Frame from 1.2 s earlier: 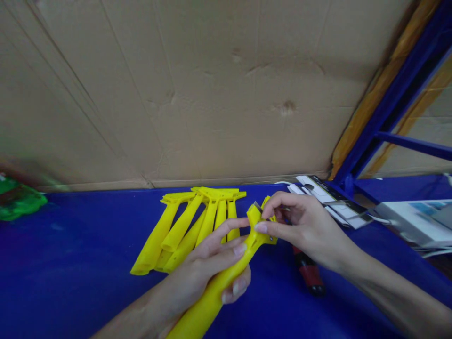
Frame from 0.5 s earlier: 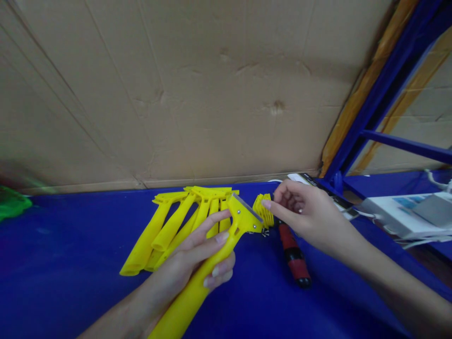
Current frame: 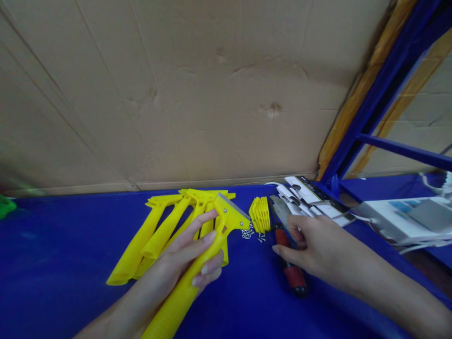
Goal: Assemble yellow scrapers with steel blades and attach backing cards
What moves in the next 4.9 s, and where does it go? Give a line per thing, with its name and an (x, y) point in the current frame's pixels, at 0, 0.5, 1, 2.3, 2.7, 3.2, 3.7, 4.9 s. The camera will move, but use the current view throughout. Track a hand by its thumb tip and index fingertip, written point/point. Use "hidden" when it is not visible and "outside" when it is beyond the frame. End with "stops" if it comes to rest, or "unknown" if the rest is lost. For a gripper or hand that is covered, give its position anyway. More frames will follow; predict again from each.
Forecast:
yellow scraper with steel blade: (198, 269) (194, 269) (189, 271) (194, 271) (200, 274) (201, 271) (207, 268) (202, 272)
red and black screwdriver: (283, 244) (298, 212) (306, 227) (296, 221) (299, 220) (294, 217) (301, 214) (299, 216)
left hand: (220, 233)/(223, 214) (215, 231)/(222, 212) (214, 228)/(215, 208) (219, 228)/(215, 212) (223, 229)/(216, 213) (225, 224)/(216, 209) (231, 227)/(219, 213) (228, 230)/(219, 209)
right hand: (281, 245)/(296, 244) (288, 208)/(296, 209) (303, 232)/(296, 223) (320, 212)/(310, 200) (320, 207)/(312, 205) (319, 210)/(312, 202) (326, 206)/(320, 199) (322, 210)/(313, 200)

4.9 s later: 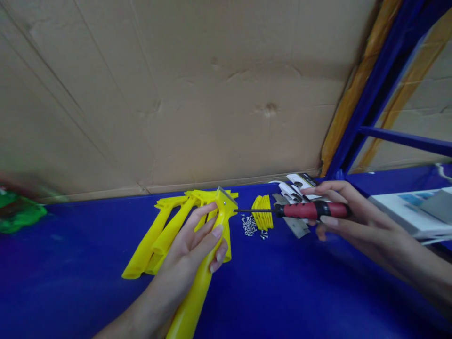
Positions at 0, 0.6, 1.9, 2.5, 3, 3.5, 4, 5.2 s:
yellow scraper with steel blade: (206, 266) (209, 271) (208, 269) (203, 269) (208, 273) (205, 268) (208, 272) (212, 276)
red and black screwdriver: (295, 211) (305, 211) (302, 212) (301, 217) (303, 216) (308, 209) (311, 212) (305, 211)
left hand: (228, 226)/(221, 208) (232, 227)/(223, 208) (229, 227)/(223, 211) (226, 226)/(220, 209) (230, 227)/(225, 213) (227, 224)/(223, 207) (232, 231)/(229, 215) (234, 234)/(227, 216)
right hand: (318, 204)/(311, 195) (326, 195)/(324, 203) (331, 195)/(320, 192) (314, 222)/(309, 210) (315, 211)/(311, 209) (322, 199)/(319, 201) (329, 210)/(327, 205) (335, 189)/(320, 200)

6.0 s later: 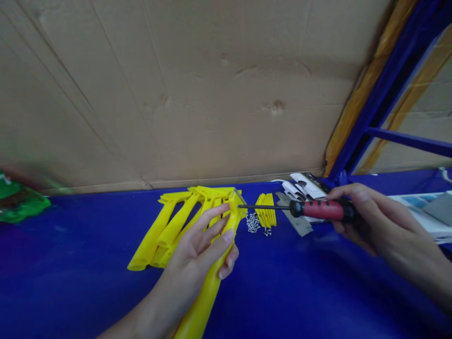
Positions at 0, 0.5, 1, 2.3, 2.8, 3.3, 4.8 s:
left hand: (235, 228)/(230, 208) (235, 226)/(229, 206) (236, 225)/(229, 203) (236, 225)/(227, 200) (240, 228)/(228, 202) (241, 226)/(225, 200) (238, 230)/(225, 199)
right hand: (347, 191)/(329, 200) (342, 195)/(324, 198) (337, 209)/(326, 191) (335, 200)/(318, 201) (339, 207)/(331, 192) (333, 215)/(328, 197) (316, 207)/(308, 215)

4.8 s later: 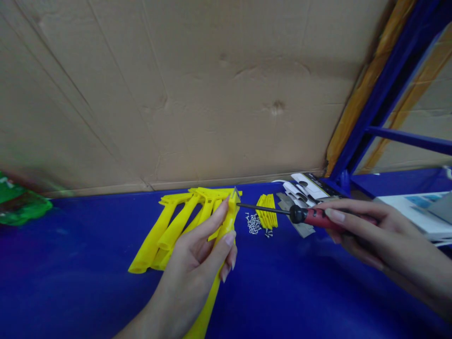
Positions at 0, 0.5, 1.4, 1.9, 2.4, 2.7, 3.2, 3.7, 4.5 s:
yellow scraper with steel blade: (217, 268) (218, 270) (210, 264) (209, 267) (223, 256) (251, 231) (269, 226) (228, 212) (237, 207)
red and black screwdriver: (311, 217) (318, 220) (313, 205) (295, 230) (297, 229) (295, 251) stops
black and white backing card: hidden hidden hidden hidden hidden (317, 183) (319, 179) (292, 200) (281, 215)
left hand: (239, 232)/(226, 200) (243, 229)/(228, 201) (233, 217)/(222, 201) (232, 222)/(220, 204) (247, 216)/(232, 198) (271, 196)/(257, 177) (282, 194)/(274, 179) (217, 186)/(222, 177) (229, 196)/(230, 196)
right hand: (318, 208)/(310, 217) (326, 231)/(320, 210) (320, 215)/(301, 203) (293, 236)/(284, 214) (286, 225)/(279, 212) (318, 192)/(312, 182) (334, 188)/(320, 181) (304, 208)/(299, 198) (275, 242)/(294, 213)

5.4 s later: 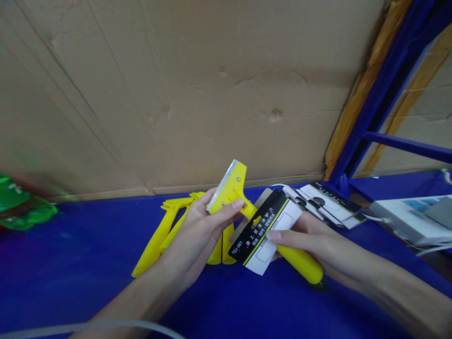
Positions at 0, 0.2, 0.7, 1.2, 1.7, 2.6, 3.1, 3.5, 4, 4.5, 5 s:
yellow scraper with steel blade: (265, 225) (269, 231) (259, 234) (243, 229) (224, 232) (209, 236) (144, 232) (85, 248) (111, 242) (108, 245) (105, 248)
black and white backing card: (265, 231) (265, 231) (267, 203) (266, 200) (253, 217) (247, 207) (217, 193) (175, 203) (156, 213) (154, 216) (144, 213)
left hand: (245, 198)/(240, 195) (242, 193)/(242, 196) (223, 191)/(232, 200) (247, 242)/(231, 227) (232, 238)/(229, 222) (212, 244)/(228, 219) (174, 231)/(190, 203) (127, 242)/(141, 212) (120, 239)/(136, 216) (119, 237)/(134, 224) (121, 232)/(143, 214)
right hand: (263, 239)/(255, 223) (263, 245)/(259, 220) (258, 207)/(255, 194) (257, 193)/(258, 186) (246, 208)/(255, 192) (252, 204)/(259, 189) (206, 195)/(207, 187) (148, 209)/(161, 197) (153, 209)/(149, 203) (146, 224)/(138, 227) (168, 234)/(162, 237)

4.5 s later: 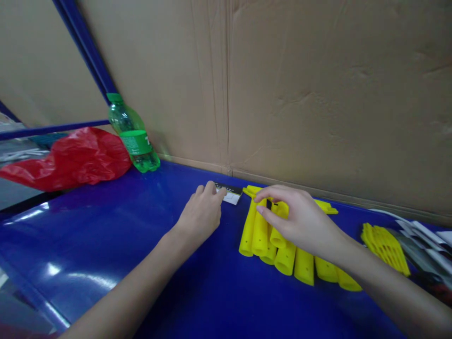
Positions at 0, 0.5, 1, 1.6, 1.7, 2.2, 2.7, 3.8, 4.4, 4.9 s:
yellow scraper with steel blade: (217, 209) (212, 211) (208, 212) stops
black and white backing card: (229, 194) (223, 188) (214, 188) stops
yellow scraper handle without blade: (261, 226) (261, 226) (261, 226) (264, 219) (261, 218) (344, 206) (433, 258) (391, 256) (410, 267) (417, 265)
left hand: (216, 204)/(223, 196) (221, 201)/(233, 190) (256, 196)/(253, 202) (264, 201)/(257, 202) (263, 198)/(258, 201) (335, 204)/(325, 196) (403, 260)/(399, 239) (363, 251)/(367, 243) (391, 270)/(382, 255) (384, 260)/(390, 249)
right hand: (261, 205)/(253, 205) (291, 225)/(281, 225) (337, 227)/(321, 227) (327, 231)/(315, 234) (325, 230)/(313, 233) (410, 186)/(361, 192) outside/(432, 230) outside/(443, 261) outside/(435, 266) outside

